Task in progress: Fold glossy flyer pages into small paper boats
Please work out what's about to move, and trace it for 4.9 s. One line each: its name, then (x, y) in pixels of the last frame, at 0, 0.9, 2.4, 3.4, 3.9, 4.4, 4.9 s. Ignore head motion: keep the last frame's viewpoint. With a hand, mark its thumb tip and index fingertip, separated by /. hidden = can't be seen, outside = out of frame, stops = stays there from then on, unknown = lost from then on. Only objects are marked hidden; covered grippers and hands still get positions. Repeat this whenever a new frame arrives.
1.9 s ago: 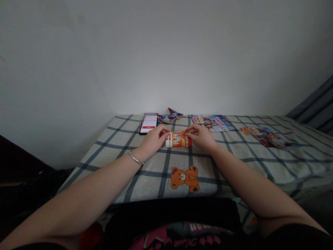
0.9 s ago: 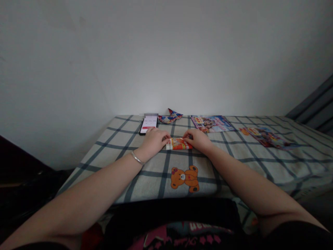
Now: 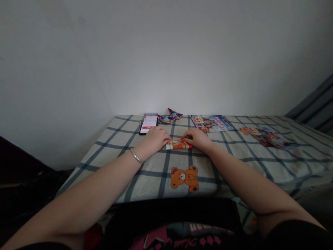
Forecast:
left hand: (169, 141)/(170, 141) (173, 145)/(169, 144) (168, 152)/(170, 142) (173, 149)/(171, 142) (172, 150)/(172, 139) (173, 150)/(174, 135) (171, 139)/(176, 134)
right hand: (183, 140)/(182, 140) (177, 146)/(183, 140) (186, 151)/(187, 140) (177, 153)/(177, 142) (181, 151)/(180, 141) (184, 144)/(183, 139) (188, 132)/(186, 133)

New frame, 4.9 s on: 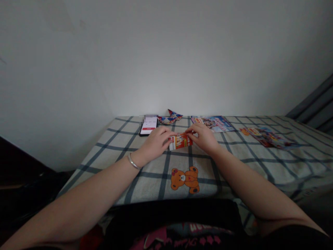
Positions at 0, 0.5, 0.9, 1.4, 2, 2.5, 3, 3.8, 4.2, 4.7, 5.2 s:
red and orange folded flyer page: (180, 141) (177, 131) (177, 136) (176, 136) (179, 139) stops
left hand: (171, 140)/(176, 135) (173, 141)/(179, 137) (174, 147)/(177, 145) (172, 148)/(174, 146) (173, 148)/(175, 148) (174, 153)/(178, 153) (175, 154)/(178, 155) (175, 154)/(179, 155) (175, 154)/(180, 155) (175, 154)/(180, 155) (174, 152)/(179, 151)
right hand: (188, 133)/(186, 134) (188, 133)/(185, 135) (189, 135)/(186, 137) (182, 150)/(180, 150) (189, 150)/(185, 152) (186, 145)/(188, 148) (182, 143)/(183, 144) (182, 143)/(183, 143) (183, 143)/(184, 142) (183, 143)/(183, 143) (183, 146)/(180, 142)

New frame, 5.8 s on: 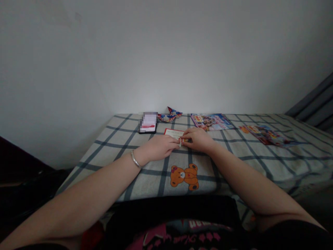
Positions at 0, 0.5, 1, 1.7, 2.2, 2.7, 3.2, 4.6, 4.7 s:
left hand: (173, 149)/(179, 150) (174, 150)/(178, 150) (173, 149)/(177, 150) (172, 150)/(177, 151) (173, 151)/(177, 152) (174, 150)/(176, 147) (174, 145)/(174, 142) (173, 137)/(176, 138) (170, 134)/(174, 134)
right hand: (181, 143)/(180, 139) (182, 145)/(181, 146) (189, 143)/(185, 145) (195, 139)/(192, 139) (196, 138)/(194, 138) (190, 138)/(191, 139) (183, 139)/(182, 140) (182, 144)/(178, 139) (183, 142)/(180, 138)

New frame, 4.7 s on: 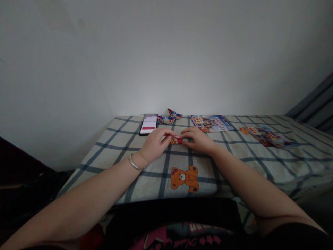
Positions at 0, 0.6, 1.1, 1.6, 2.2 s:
red and orange folded flyer page: (175, 140) (168, 142) (167, 140) (170, 138) (179, 137)
left hand: (170, 136)/(175, 136) (167, 133)/(165, 129) (164, 130)/(160, 122) (162, 129)/(159, 124) (163, 131)/(162, 126)
right hand: (184, 144)/(180, 140) (184, 144)/(179, 139) (181, 145)/(177, 144) (184, 137)/(183, 138) (190, 129)/(191, 129)

